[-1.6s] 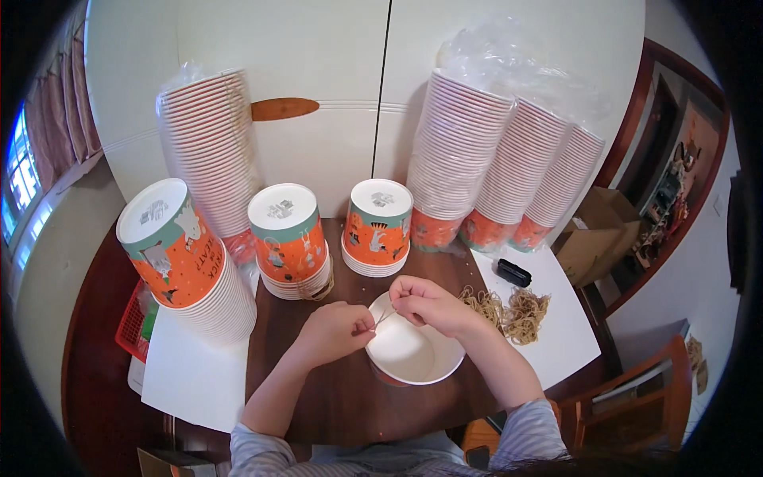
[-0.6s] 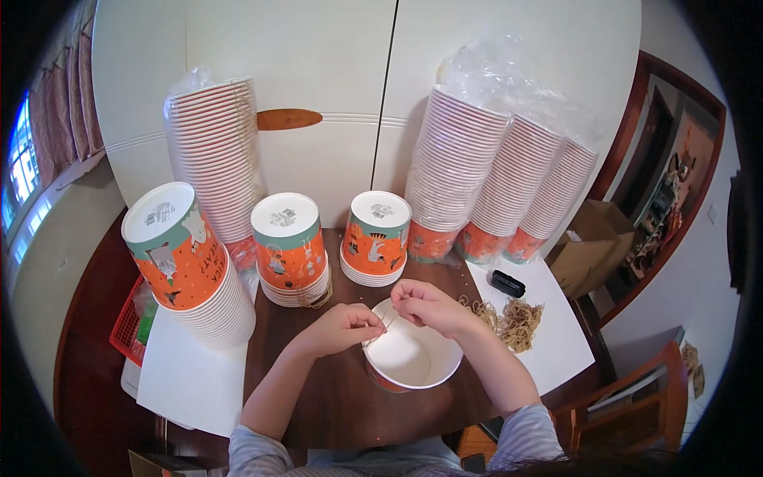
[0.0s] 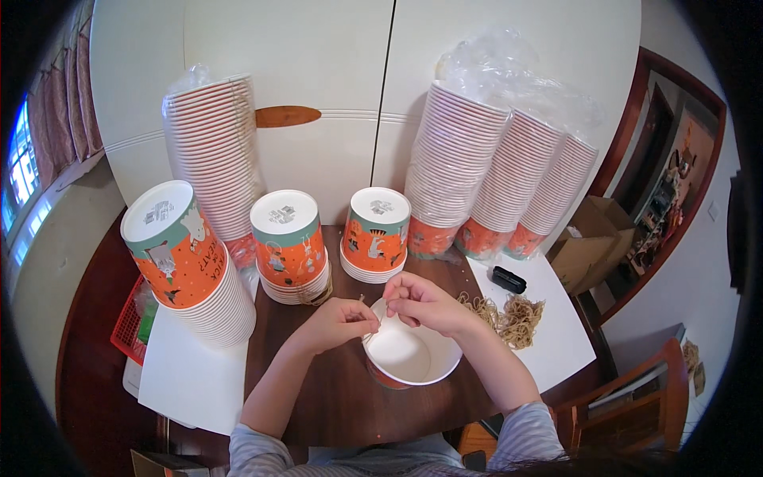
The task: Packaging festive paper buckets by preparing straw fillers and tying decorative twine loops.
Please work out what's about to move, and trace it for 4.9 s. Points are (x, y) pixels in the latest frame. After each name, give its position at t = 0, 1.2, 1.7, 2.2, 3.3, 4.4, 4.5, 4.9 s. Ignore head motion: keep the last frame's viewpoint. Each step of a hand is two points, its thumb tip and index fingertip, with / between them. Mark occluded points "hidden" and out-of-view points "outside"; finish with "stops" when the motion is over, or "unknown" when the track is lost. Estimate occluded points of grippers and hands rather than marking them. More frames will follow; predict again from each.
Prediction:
piece of twine: (381, 321) (364, 333) (369, 331) (368, 331) (369, 327) stops
left hand: (374, 327)/(377, 325) (363, 330)/(355, 324) (364, 338)/(365, 329) (367, 332)/(361, 320) (363, 331)/(365, 321) (363, 331)/(363, 313) (364, 331)/(362, 313) (361, 329)/(350, 309)
right hand: (391, 306)/(386, 298) (367, 330)/(363, 326) (368, 327)/(368, 321) (368, 325)/(369, 319) (367, 335)/(372, 323) (376, 322)/(375, 315) (373, 320)/(370, 314) (368, 325)/(368, 318)

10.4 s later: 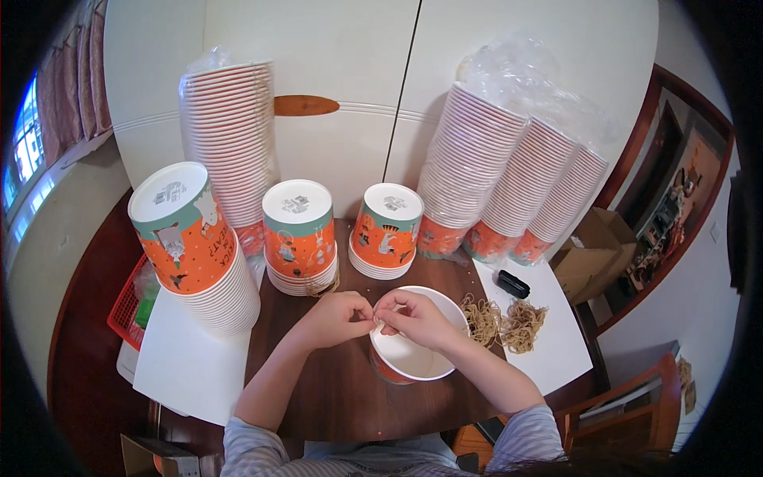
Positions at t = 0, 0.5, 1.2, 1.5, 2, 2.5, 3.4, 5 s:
left hand: (371, 328)/(367, 320) (369, 322)/(371, 316) (377, 324)/(378, 320) (372, 321)/(377, 317) (373, 318)/(376, 307) (371, 329)/(367, 323) (380, 325)/(381, 321) (377, 321)/(376, 319)

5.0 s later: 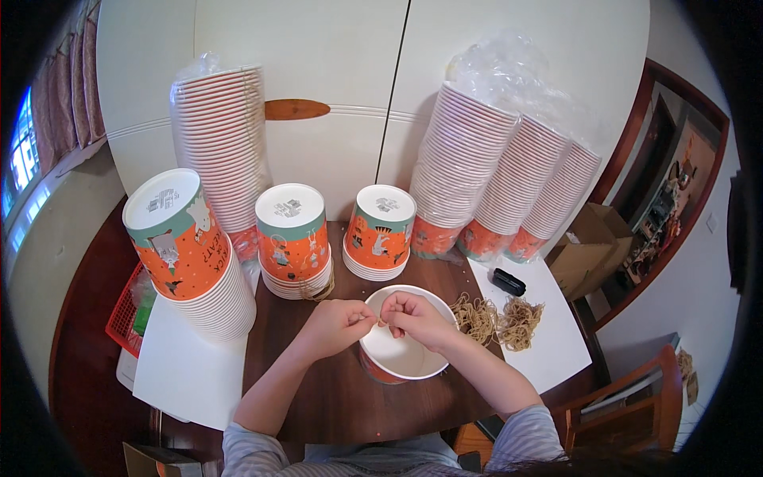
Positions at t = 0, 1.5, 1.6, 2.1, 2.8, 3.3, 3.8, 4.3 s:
piece of twine: (380, 323) (374, 318) (374, 318) (374, 317) (369, 317) (366, 315) (363, 326) (374, 320)
left hand: (372, 323)/(371, 321) (367, 320)/(365, 321) (366, 320)/(363, 322) (365, 318)/(366, 322) (363, 315)/(356, 318) (358, 315)/(352, 319) (357, 316)/(352, 318) (365, 317)/(361, 319)
right hand: (383, 316)/(383, 315) (384, 321)/(383, 314) (385, 320)/(383, 314) (377, 326)/(378, 315) (375, 325)/(379, 321) (374, 327)/(378, 321) (374, 330)/(375, 322) (384, 326)/(387, 323)

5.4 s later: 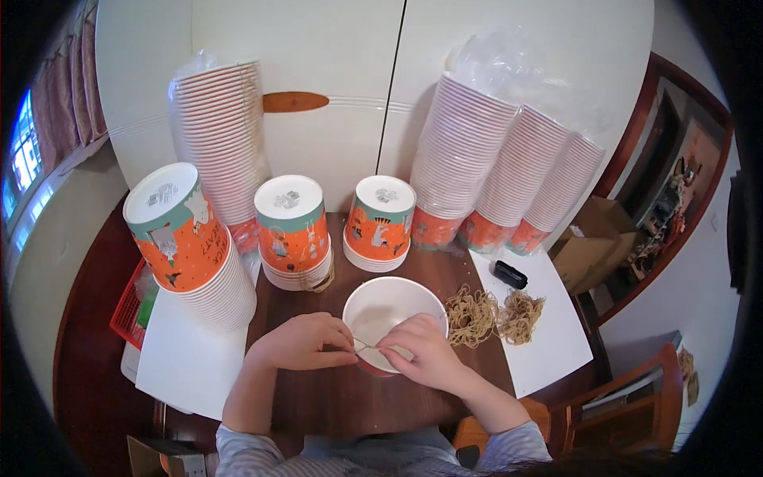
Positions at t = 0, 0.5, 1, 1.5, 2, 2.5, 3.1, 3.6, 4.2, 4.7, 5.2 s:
orange and teal paper bucket: (395, 327) (379, 332) stops
piece of twine: (367, 346) (362, 375) (372, 360) (362, 330) (354, 351) (356, 385) (370, 389) stops
left hand: (350, 362)/(351, 356) (353, 385)/(353, 375) (367, 365)/(364, 358) (329, 345)/(327, 341) (314, 350)/(314, 348) (339, 376)/(337, 372) (350, 383)/(357, 373) (362, 378)/(360, 376) (356, 384)/(357, 382) (364, 392)/(362, 386) (352, 386)/(352, 383)
right hand: (387, 353)/(384, 347) (383, 383)/(384, 376) (377, 358)/(381, 353) (395, 320)/(403, 316) (388, 365)/(388, 357) (375, 405)/(374, 396) (388, 407)/(387, 399) (388, 404)/(380, 396) (377, 404)/(374, 390) (378, 398)/(374, 390) (383, 402)/(377, 391)

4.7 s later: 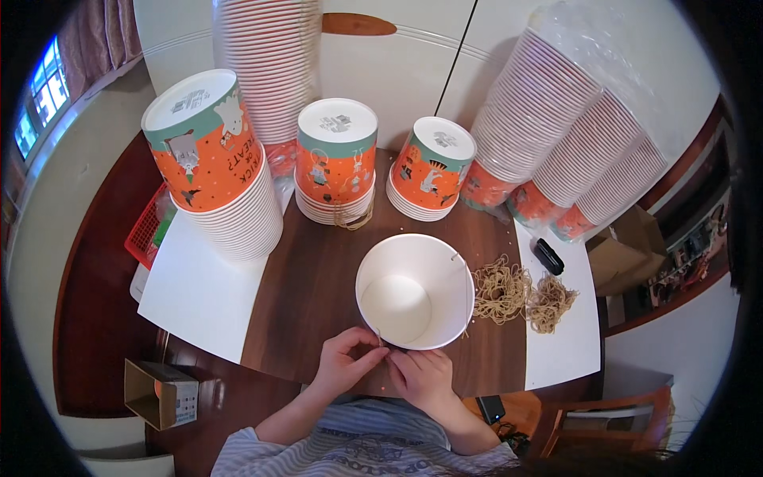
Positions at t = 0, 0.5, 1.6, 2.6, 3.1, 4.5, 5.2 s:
orange and teal paper bucket: (414, 292) (412, 292) (423, 290) (391, 122) (343, 116) (346, 152) (345, 156)
piece of twine: (383, 343) (382, 347) (393, 337) (388, 222) (385, 168) (376, 214) (376, 214)
left hand: (380, 351)/(380, 345) (369, 343)/(370, 340) (355, 304)/(353, 298) (314, 174)/(305, 152) (303, 157)/(294, 136) (303, 172)/(298, 155) (302, 179)/(298, 165)
right hand: (393, 361)/(392, 352) (397, 367)/(395, 354) (415, 365)/(415, 355) (425, 116)/(413, 118) (381, 109)/(374, 114) (383, 168)/(378, 170) (382, 170)/(379, 171)

